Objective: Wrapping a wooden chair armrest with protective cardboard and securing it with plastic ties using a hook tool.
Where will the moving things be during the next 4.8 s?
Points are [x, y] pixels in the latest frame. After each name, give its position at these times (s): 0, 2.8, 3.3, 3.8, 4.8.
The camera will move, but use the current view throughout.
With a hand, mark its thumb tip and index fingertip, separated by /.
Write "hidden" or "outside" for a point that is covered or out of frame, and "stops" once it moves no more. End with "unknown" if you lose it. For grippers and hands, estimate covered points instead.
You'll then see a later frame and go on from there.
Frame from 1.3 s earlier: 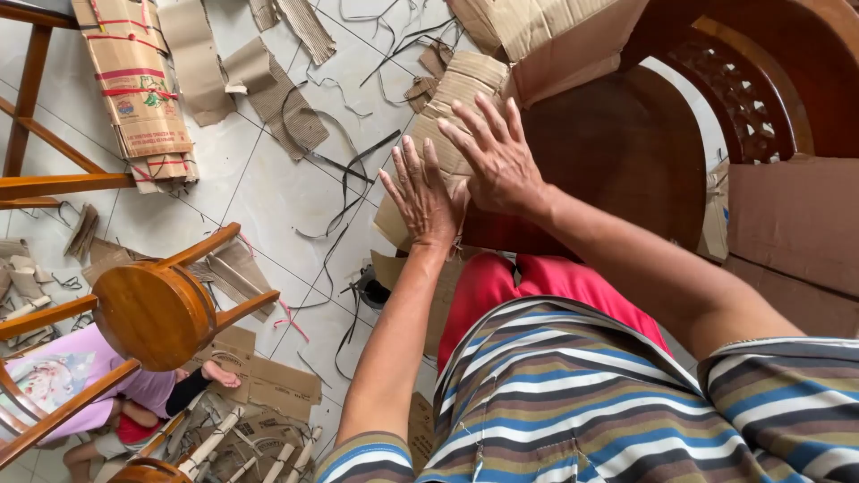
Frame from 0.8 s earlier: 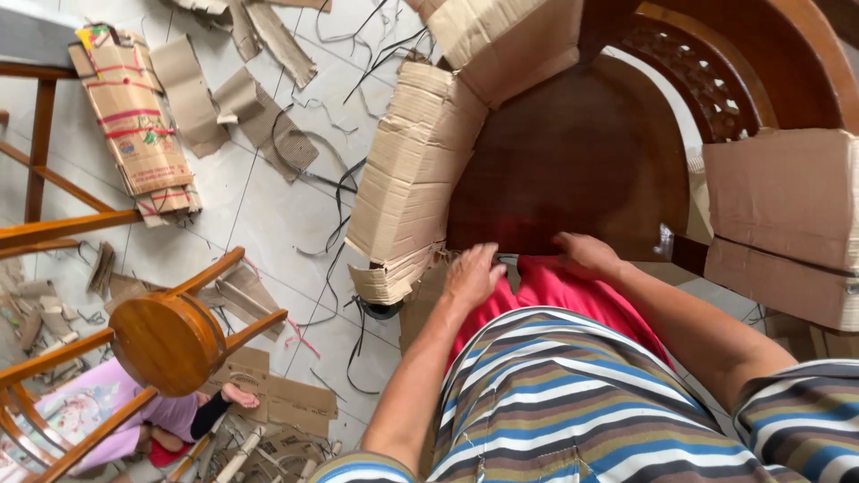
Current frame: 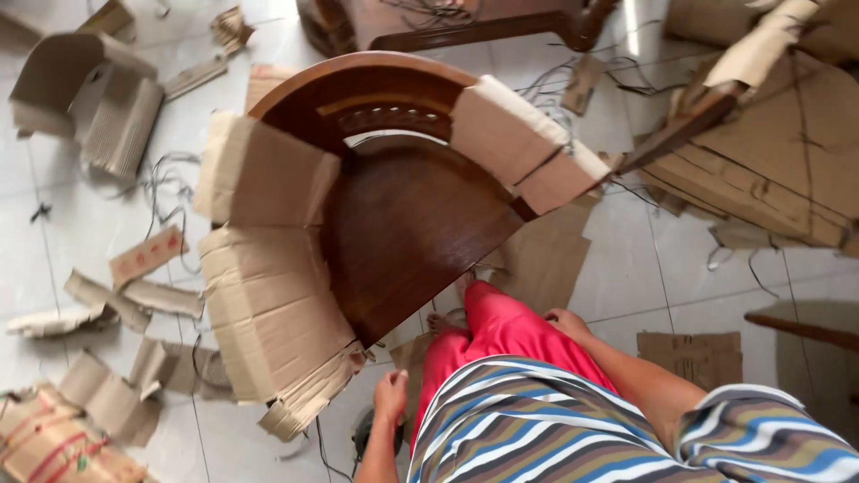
left hand: [404, 370]/[402, 371] [538, 126]/[501, 144] [539, 124]/[501, 142] stops

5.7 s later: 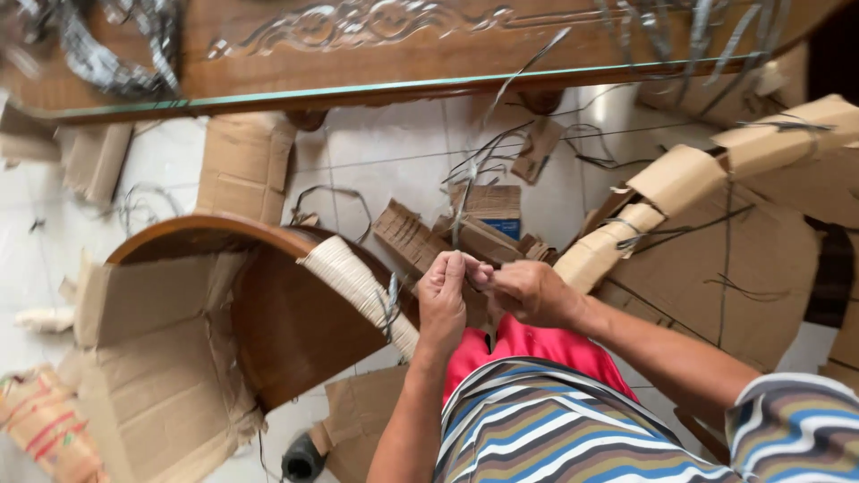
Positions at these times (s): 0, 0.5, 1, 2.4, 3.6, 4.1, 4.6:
black plastic tie string: [472, 181] [352, 346] [290, 411] [224, 416] [338, 376] [271, 379] [291, 393]
left hand: [457, 255]/[477, 261] [371, 364]/[385, 365] [291, 466]/[304, 466] outside [158, 446]/[135, 455] [158, 447]/[137, 454] [152, 451]/[131, 458]
right hand: [492, 287]/[493, 293] [359, 378]/[342, 358] [237, 363]/[233, 363] [246, 420]/[245, 424] [328, 367]/[332, 367] [270, 376]/[273, 379] [323, 367]/[324, 372]

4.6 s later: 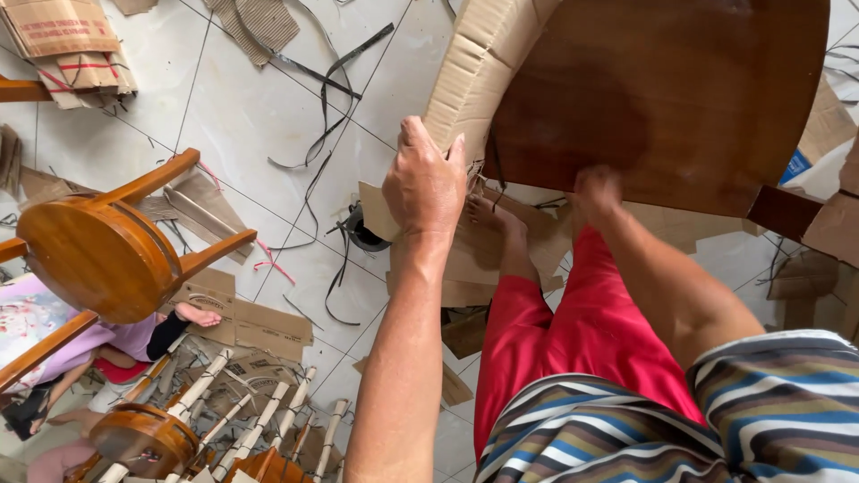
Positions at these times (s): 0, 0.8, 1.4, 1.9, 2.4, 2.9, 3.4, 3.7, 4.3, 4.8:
round-backed wooden armchair: [664, 87] [664, 87] [664, 87] [664, 87] [666, 57] [667, 64] [687, 35] [679, 49] [656, 61] [629, 86]
black plastic tie string: [499, 168] [536, 169] [590, 82] [586, 84] [494, 168] [459, 129] [468, 115] [470, 122] [449, 36] [417, 108]
creased cardboard armrest sheet: [481, 74] [477, 76] [481, 73] [491, 56] [496, 43] [491, 35] outside outside [478, 0] [455, 32]
left hand: [457, 141]/[423, 127] [463, 141]/[427, 126] [462, 140]/[424, 135] [464, 140]/[429, 127] [465, 137]/[432, 124] [480, 127]/[436, 123] [481, 117]/[445, 122] [466, 126]/[439, 125] [419, 92]/[418, 100] [408, 90]/[405, 98]
right hand: [584, 172]/[576, 179] [534, 160]/[527, 169] [613, 116]/[656, 69] [631, 134]/[641, 129] [504, 167]/[493, 148] [475, 130]/[471, 134] [540, 92]/[525, 78] outside [453, 31]/[453, 19] [409, 81]/[407, 101]

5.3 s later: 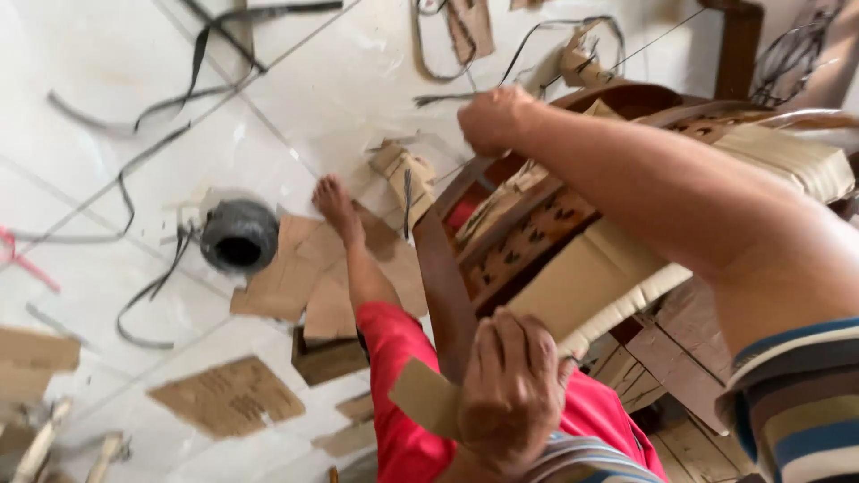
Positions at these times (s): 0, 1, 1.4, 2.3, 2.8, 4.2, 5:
round-backed wooden armchair: [617, 248] [675, 233] [722, 253] [713, 285] [755, 309] [834, 327] [834, 327]
black plastic tie string: [566, 360] [439, 224] [538, 345] [635, 259] [804, 203] outside outside
creased cardboard armrest sheet: [597, 284] [705, 197] [662, 216] [728, 253] [858, 213] outside outside
left hand: [581, 346]/[525, 311] [580, 342]/[535, 319] [525, 332]/[539, 290] [631, 277]/[615, 234] [823, 205]/[838, 145] [811, 224]/[825, 185] [834, 235]/outside
right hand: [482, 132]/[493, 138] [488, 266]/[502, 263] [634, 385]/[632, 380] [738, 360]/[732, 384] unknown

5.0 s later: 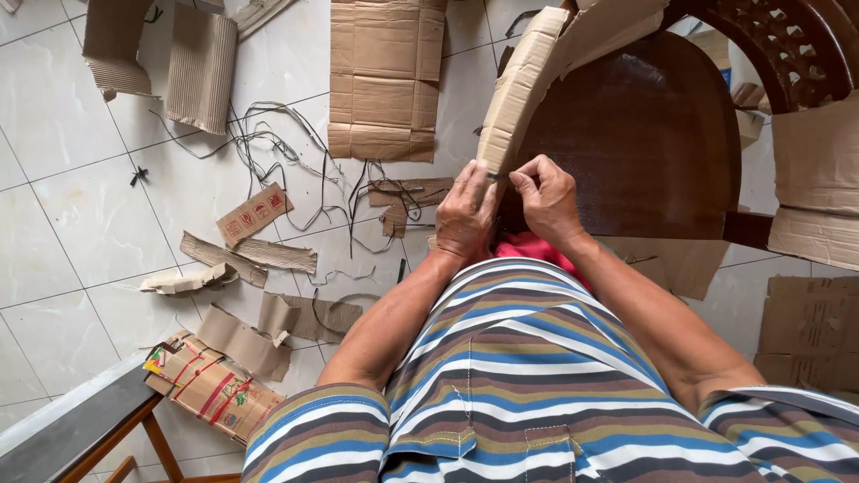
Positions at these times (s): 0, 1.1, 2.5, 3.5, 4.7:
black plastic tie string: [497, 176] [489, 180] [491, 165] [480, 167] [480, 173]
left hand: [495, 189]/[483, 168] [493, 169]/[492, 169] [500, 163]/[499, 177] [484, 140]/[475, 156] [467, 143]/[466, 171]
right hand: [513, 174]/[517, 180] [497, 191]/[502, 198] [502, 164]/[501, 148] [491, 175]/[488, 171] [509, 154]/[504, 185]

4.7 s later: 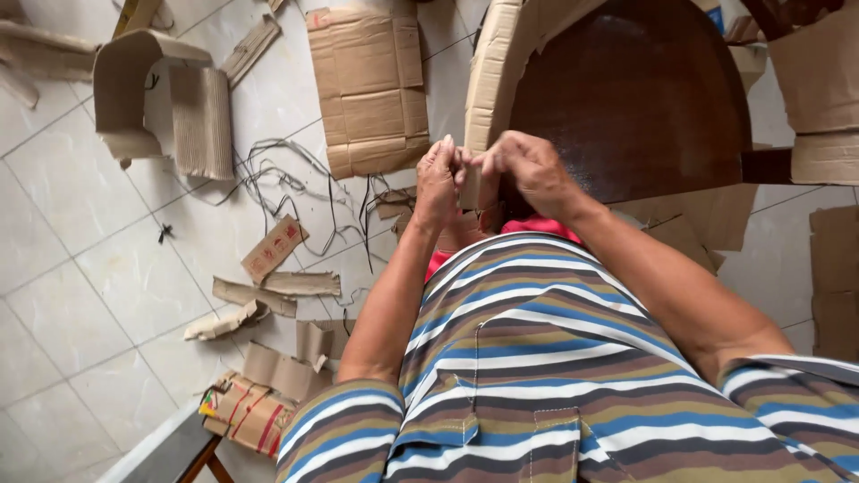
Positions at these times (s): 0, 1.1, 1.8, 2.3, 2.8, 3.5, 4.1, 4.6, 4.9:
black plastic tie string: [470, 161] [479, 127] [468, 135] [452, 123] [459, 126] [465, 145] [464, 142] [476, 146] [485, 149]
left hand: [452, 135]/[457, 162] [485, 151]/[484, 154] [478, 142]/[478, 144] [468, 138]/[464, 125] [471, 156]/[455, 124] [469, 154]/[469, 150] [470, 157]/[465, 158] [455, 166]/[451, 167] [462, 158]/[452, 135]
right hand: [493, 136]/[495, 168] [481, 97]/[472, 118] [501, 126]/[501, 143] [469, 143]/[468, 130] [474, 141]/[476, 140] [474, 152]/[474, 155] [474, 150]/[474, 152] [497, 141]/[507, 149] [515, 158]/[511, 157]

